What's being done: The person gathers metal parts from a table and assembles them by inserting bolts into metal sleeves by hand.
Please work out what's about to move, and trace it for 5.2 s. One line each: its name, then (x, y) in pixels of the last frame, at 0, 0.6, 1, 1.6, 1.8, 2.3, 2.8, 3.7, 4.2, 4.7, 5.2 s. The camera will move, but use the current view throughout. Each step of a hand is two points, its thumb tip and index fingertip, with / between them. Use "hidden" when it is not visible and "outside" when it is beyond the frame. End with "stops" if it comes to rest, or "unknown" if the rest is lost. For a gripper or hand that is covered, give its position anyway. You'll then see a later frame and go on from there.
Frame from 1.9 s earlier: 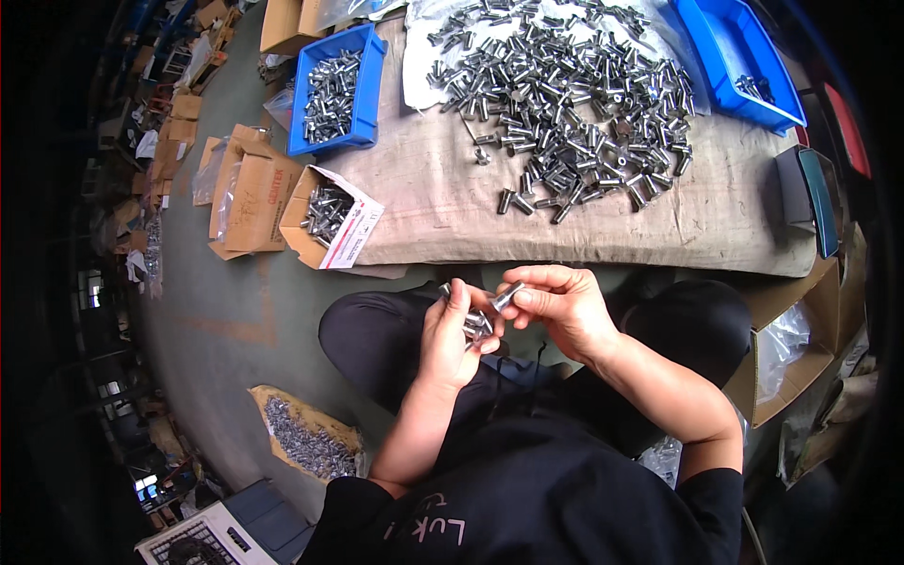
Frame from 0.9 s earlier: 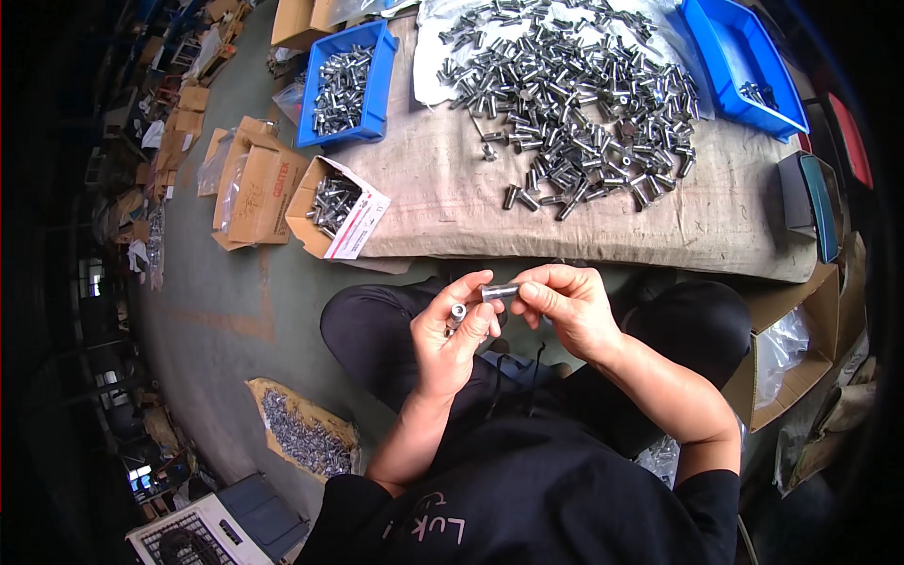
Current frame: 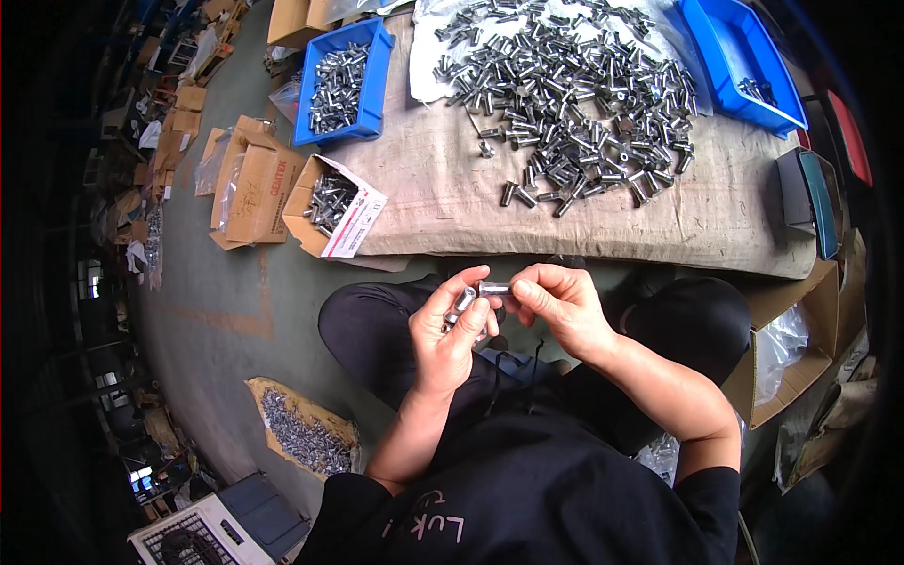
flanged steel sleeve: (496, 288) (500, 291) (497, 288) (497, 294) (495, 298) (494, 295) (498, 291) (499, 291) (409, 235) hidden hidden
handful of steel sleeves: (459, 309) (460, 312) (460, 310) (461, 310) (461, 312) (462, 308) (463, 309) (465, 310) (404, 275) (464, 295) (465, 315)
left hand: (484, 301)/(482, 269) (487, 304)/(483, 270) (485, 302)/(483, 270) (488, 303)/(482, 271) (486, 304)/(481, 275) (483, 301)/(484, 276) (482, 304)/(484, 276) (490, 304)/(489, 275) (386, 241)/(398, 230) (488, 286)/(491, 257) (500, 308)/(491, 262)
right hand: (517, 292)/(508, 293) (512, 309)/(513, 285) (519, 291)/(510, 294) (510, 307)/(512, 297) (507, 312)/(511, 301) (511, 299)/(508, 309) (517, 289)/(513, 305) (516, 292)/(513, 291) (527, 272)/(519, 270) (508, 271)/(506, 276) (516, 292)/(511, 294)

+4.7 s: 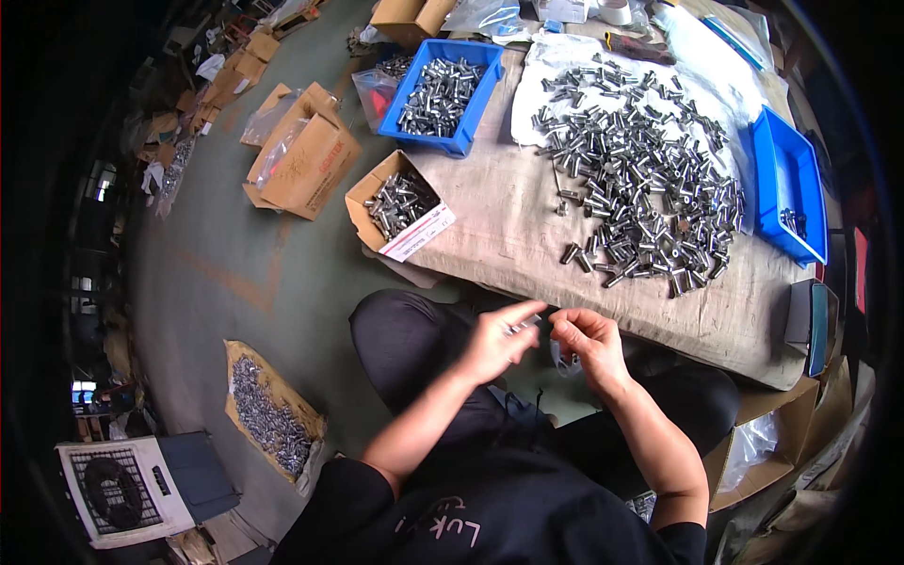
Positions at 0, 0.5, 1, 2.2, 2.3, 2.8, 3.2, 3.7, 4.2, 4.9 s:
flanged steel sleeve: (524, 323) (540, 332) (564, 340) (566, 338) hidden hidden hidden hidden hidden hidden
handful of steel sleeves: (508, 331) (517, 349) (518, 353) (516, 349) (527, 363) (520, 366) (491, 330) (435, 326) (408, 244) (420, 238)
left hand: (534, 329)/(541, 304) (549, 351)/(551, 309) (555, 357)/(552, 321) (547, 343)/(550, 315) (539, 335)/(549, 310) (534, 339)/(555, 330) (494, 304)/(512, 295) (437, 289)/(452, 290) (403, 220)/(420, 217) (416, 223)/(434, 231)
right hand: (560, 321)/(553, 325) (571, 341)/(562, 342) (577, 344)/(569, 328) (583, 341)/(576, 326) (595, 329)/(588, 328) (579, 337)/(573, 339) (650, 287)/(641, 283) (567, 341)/(565, 344) (516, 311)/(524, 297) (567, 374)/(569, 365)

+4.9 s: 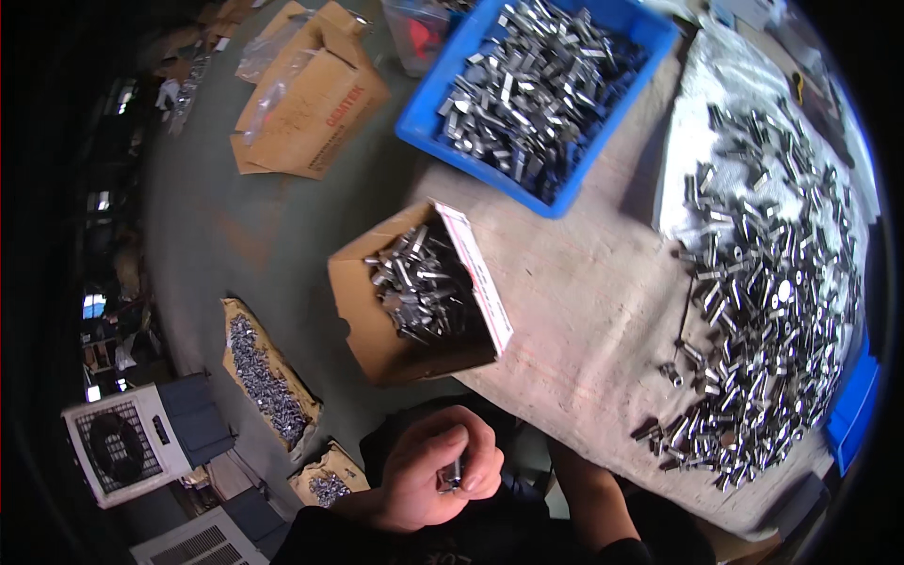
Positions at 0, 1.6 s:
handful of steel sleeves: (451, 472) (547, 522)
left hand: (449, 427)/(477, 447) (573, 514)/(582, 509)
right hand: (583, 433)/(588, 420) (594, 528)/(600, 519)

